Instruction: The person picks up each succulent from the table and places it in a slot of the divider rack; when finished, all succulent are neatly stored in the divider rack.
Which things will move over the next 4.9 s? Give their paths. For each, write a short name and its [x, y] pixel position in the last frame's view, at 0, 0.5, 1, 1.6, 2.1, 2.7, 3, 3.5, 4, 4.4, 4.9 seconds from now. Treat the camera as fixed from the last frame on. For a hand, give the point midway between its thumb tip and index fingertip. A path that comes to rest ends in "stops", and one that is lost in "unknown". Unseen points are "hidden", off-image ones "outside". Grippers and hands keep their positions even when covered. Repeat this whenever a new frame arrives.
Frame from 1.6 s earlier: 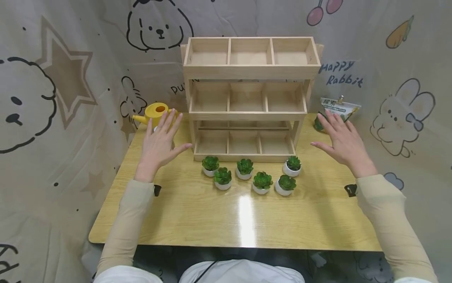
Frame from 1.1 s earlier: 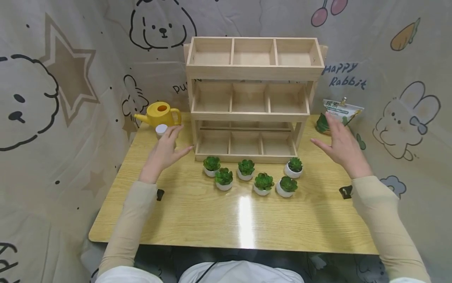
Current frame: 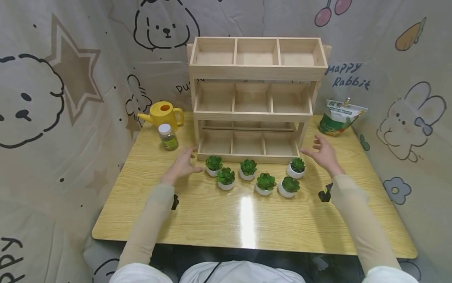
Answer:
left hand: [201, 158] [205, 163] [208, 166] [210, 167] [210, 167] [212, 166] [212, 166] [213, 166] [215, 166] [214, 167] [210, 166]
right hand: [306, 141] [299, 145] [295, 146] [302, 148] [299, 152] [295, 151] stops

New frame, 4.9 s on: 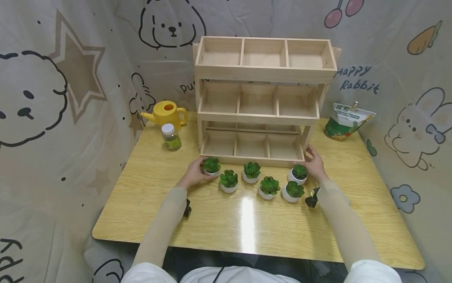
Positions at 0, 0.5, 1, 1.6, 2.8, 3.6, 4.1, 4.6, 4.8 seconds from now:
green succulent in white pot: [211, 167] [211, 161] [213, 150] [220, 147] [221, 143] stops
left hand: [213, 167] [213, 162] [214, 152] [220, 148] stops

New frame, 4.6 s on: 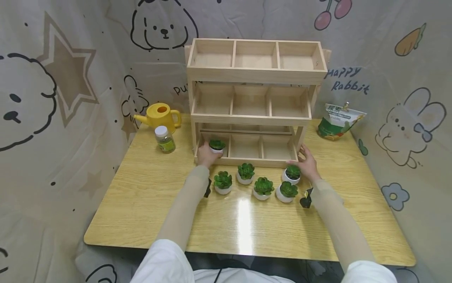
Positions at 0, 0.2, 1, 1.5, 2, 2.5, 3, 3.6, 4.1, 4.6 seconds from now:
left hand: [216, 148] [216, 147] [214, 148] [214, 147] [214, 147] [214, 148] [214, 148] [209, 162] [216, 178] [223, 182]

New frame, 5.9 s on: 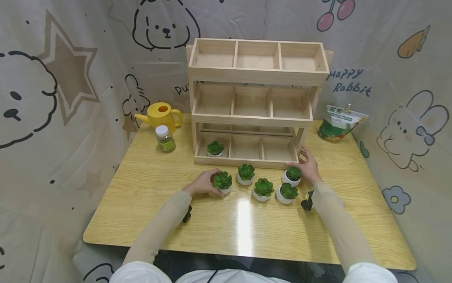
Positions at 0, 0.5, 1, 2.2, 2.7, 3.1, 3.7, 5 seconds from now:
green succulent in white pot: [222, 182] [223, 182] [222, 179] [227, 168] [233, 161] [238, 154] [242, 152] [247, 147]
left hand: [225, 183] [224, 182] [224, 178] [229, 168] [234, 161] [239, 154] [242, 152] [246, 147]

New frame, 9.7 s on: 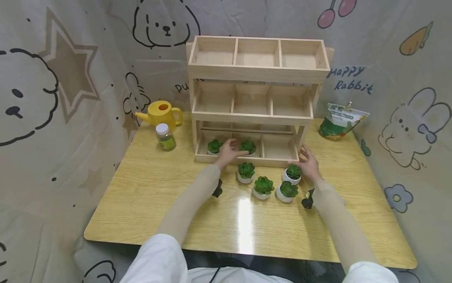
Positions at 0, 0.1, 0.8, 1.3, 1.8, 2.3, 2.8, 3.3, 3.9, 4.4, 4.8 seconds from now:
green succulent in white pot: [246, 173] [246, 173] [246, 173] [245, 172] [246, 172] [245, 172] [245, 173] [245, 173] [246, 173] [250, 171] [254, 168]
left hand: [242, 145] [241, 146] [243, 169] [244, 171] [246, 172] [247, 172] [247, 172] [247, 172] [248, 173] [252, 172] [255, 167]

